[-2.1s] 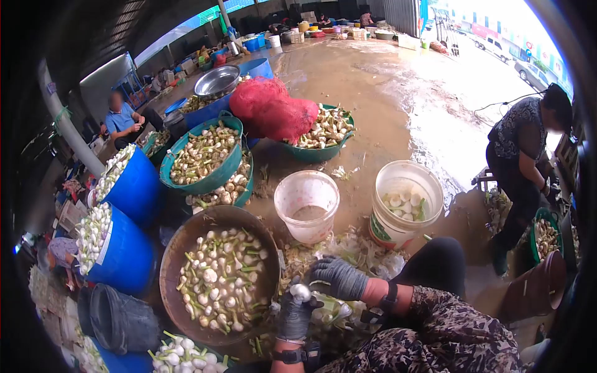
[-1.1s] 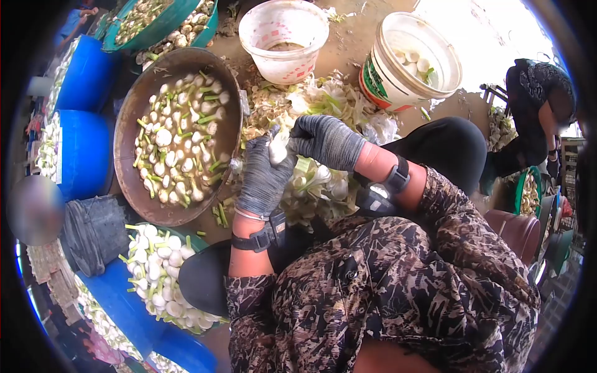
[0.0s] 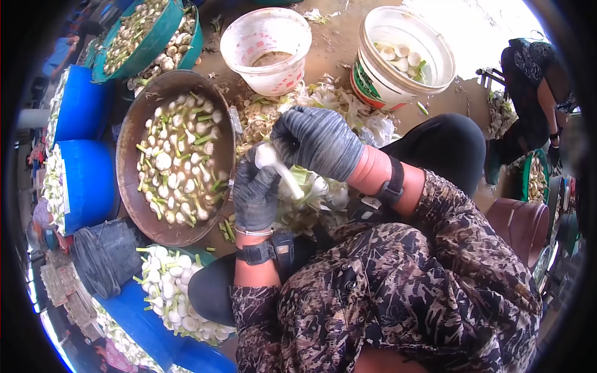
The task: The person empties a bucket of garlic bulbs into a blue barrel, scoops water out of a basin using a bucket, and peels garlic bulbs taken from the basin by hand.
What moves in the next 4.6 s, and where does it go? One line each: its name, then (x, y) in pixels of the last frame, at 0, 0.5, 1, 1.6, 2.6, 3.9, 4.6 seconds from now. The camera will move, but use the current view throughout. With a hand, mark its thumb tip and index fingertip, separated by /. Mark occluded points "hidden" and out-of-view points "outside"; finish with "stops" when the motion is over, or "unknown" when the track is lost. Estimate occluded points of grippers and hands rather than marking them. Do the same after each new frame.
white garlic bulb with stem: (267, 156) (269, 154) (268, 150) (276, 158) (254, 143) hidden hidden
white garlic bulb with stem: hidden hidden hidden hidden hidden (223, 163) (253, 154)
left hand: (268, 164)/(263, 145) (280, 158)/(270, 140) (275, 159)/(262, 141) (283, 165)/(272, 143) (203, 175)/(216, 173) (208, 173)/(206, 159) (257, 157)/(248, 147)
right hand: (282, 137)/(287, 129) (288, 147)/(290, 139) (293, 142)/(300, 134) (296, 137)/(298, 130) (276, 143)/(275, 149) (210, 139)/(214, 145) (270, 139)/(275, 135)

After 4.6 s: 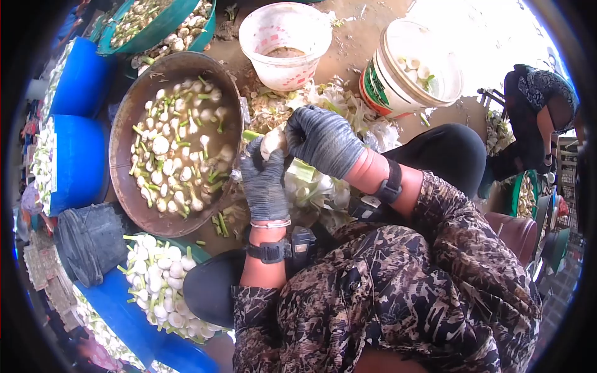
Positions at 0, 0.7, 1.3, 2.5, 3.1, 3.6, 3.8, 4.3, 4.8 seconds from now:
white garlic bulb with stem: (272, 144) (280, 150) (302, 153) hidden hidden hidden hidden hidden hidden
white garlic bulb with stem: hidden hidden hidden hidden (244, 147) (269, 144) (269, 144) (262, 156) (288, 165)
left hand: (276, 147)/(265, 136) (285, 154)/(282, 135) (305, 158)/(289, 127) (212, 166)/(213, 152) (231, 154)/(245, 142) (279, 147)/(257, 137) (273, 148)/(258, 134) (256, 158)/(267, 136) (301, 176)/(282, 132)
right hand: (293, 130)/(298, 127) (295, 140)/(299, 133) (303, 143)/(304, 138) (216, 126)/(222, 132) (253, 138)/(243, 134) (291, 136)/(296, 131) (292, 127)/(295, 124) (284, 144)/(279, 133) (293, 142)/(294, 139)

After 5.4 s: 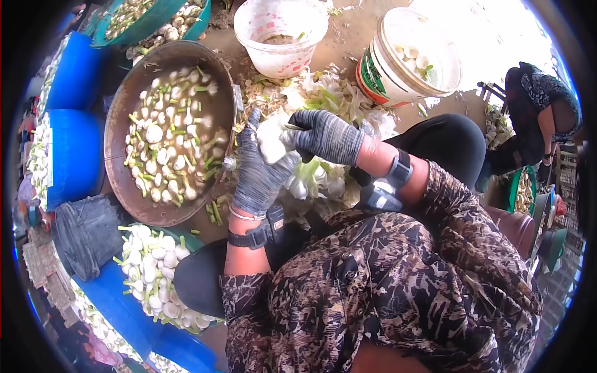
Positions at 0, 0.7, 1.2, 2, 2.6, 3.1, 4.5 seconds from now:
white garlic bulb with stem: (272, 143) (248, 138) (262, 134) (233, 114) hidden hidden hidden
white garlic bulb with stem: hidden hidden hidden hidden hidden (211, 133) (248, 133)
left hand: (291, 149)/(266, 114) (239, 142)/(239, 112) (248, 133)/(263, 123) (247, 141)/(244, 128) (203, 146)/(198, 135) (200, 154)/(192, 152) (247, 139)/(256, 119)
right hand: (282, 134)/(287, 137) (281, 127)/(277, 115) (286, 136)/(292, 129) (226, 86)/(223, 112) (184, 92)/(187, 97) (204, 123)/(204, 124) (271, 124)/(265, 113)

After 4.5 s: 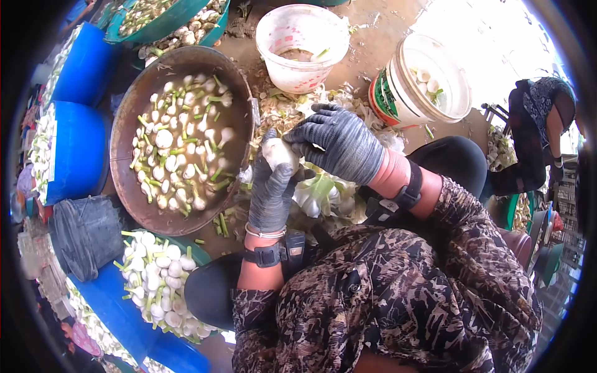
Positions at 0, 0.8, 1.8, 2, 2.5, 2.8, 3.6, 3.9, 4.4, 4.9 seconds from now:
white garlic bulb with stem: (279, 154) (299, 166) (273, 145) (279, 142) hidden hidden hidden hidden hidden hidden
white garlic bulb with stem: hidden hidden hidden hidden hidden (224, 148) (275, 141) (281, 141) (297, 152) (306, 151)
left hand: (281, 161)/(284, 139) (314, 175)/(295, 140) (281, 152)/(263, 128) (284, 154)/(259, 131) (230, 160)/(216, 150) (217, 170)/(204, 167) (280, 144)/(269, 130) (270, 146)/(274, 132) (309, 162)/(295, 132) (315, 161)/(299, 129)
right hand: (303, 147)/(297, 136) (303, 147)/(307, 145) (315, 137)/(319, 139) (287, 145)/(296, 159) (214, 135)/(223, 120) (229, 145)/(221, 141) (296, 127)/(300, 123) (325, 105)/(328, 103) (310, 136)/(311, 130) (312, 131)/(312, 134)

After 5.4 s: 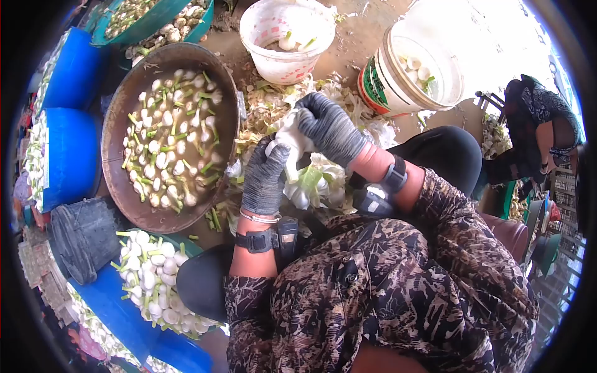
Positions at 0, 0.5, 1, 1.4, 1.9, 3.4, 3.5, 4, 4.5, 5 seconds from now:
white garlic bulb with stem: hidden hidden hidden hidden (212, 147) (251, 147) (254, 146) (253, 143) (262, 144) (264, 144)
left hand: (282, 143)/(287, 135) (282, 140)/(262, 123) (217, 156)/(208, 144) (208, 163)/(199, 150) (205, 154)/(210, 136) (265, 146)/(252, 131) (267, 147)/(255, 131) (257, 143)/(244, 126) (264, 152)/(249, 126) (267, 152)/(260, 125)
right hand: (301, 111)/(298, 109) (285, 114)/(277, 132) (201, 86)/(203, 91) (208, 114)/(216, 105) (208, 127)/(208, 137) (274, 131)/(276, 127) (276, 127)/(277, 123) (274, 127)/(277, 119) (300, 92)/(304, 92) (280, 133)/(285, 124)

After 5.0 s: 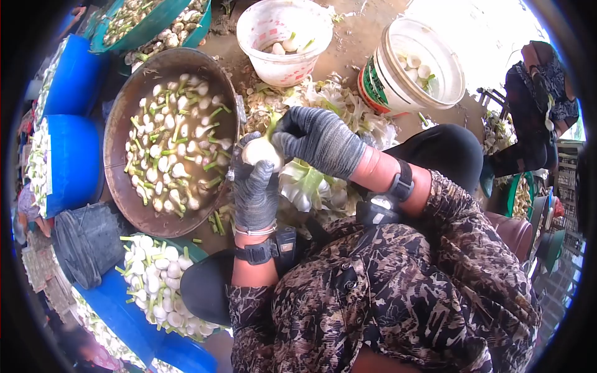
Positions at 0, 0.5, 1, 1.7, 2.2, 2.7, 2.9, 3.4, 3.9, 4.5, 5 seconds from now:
white garlic bulb with stem: (261, 152) (267, 157) (282, 164) (282, 169) (279, 174) (287, 166) (294, 168) (278, 164) (266, 50) hidden hidden
left hand: (263, 161)/(257, 132) (273, 159)/(273, 135) (299, 173)/(282, 140) (297, 182)/(271, 142) (292, 165)/(276, 148) (299, 172)/(292, 155) (303, 174)/(297, 161) (282, 174)/(279, 151) (250, 160)/(243, 146) (204, 177)/(201, 164) (212, 166)/(217, 149)
right hand: (277, 140)/(282, 131) (292, 151)/(284, 138) (292, 139)/(294, 133) (294, 147)/(296, 146) (295, 161)/(296, 158) (311, 109)/(317, 100) (295, 163)/(290, 146) (307, 130)/(317, 129) (276, 55)/(265, 77) (218, 121)/(216, 117) (234, 150)/(221, 145)

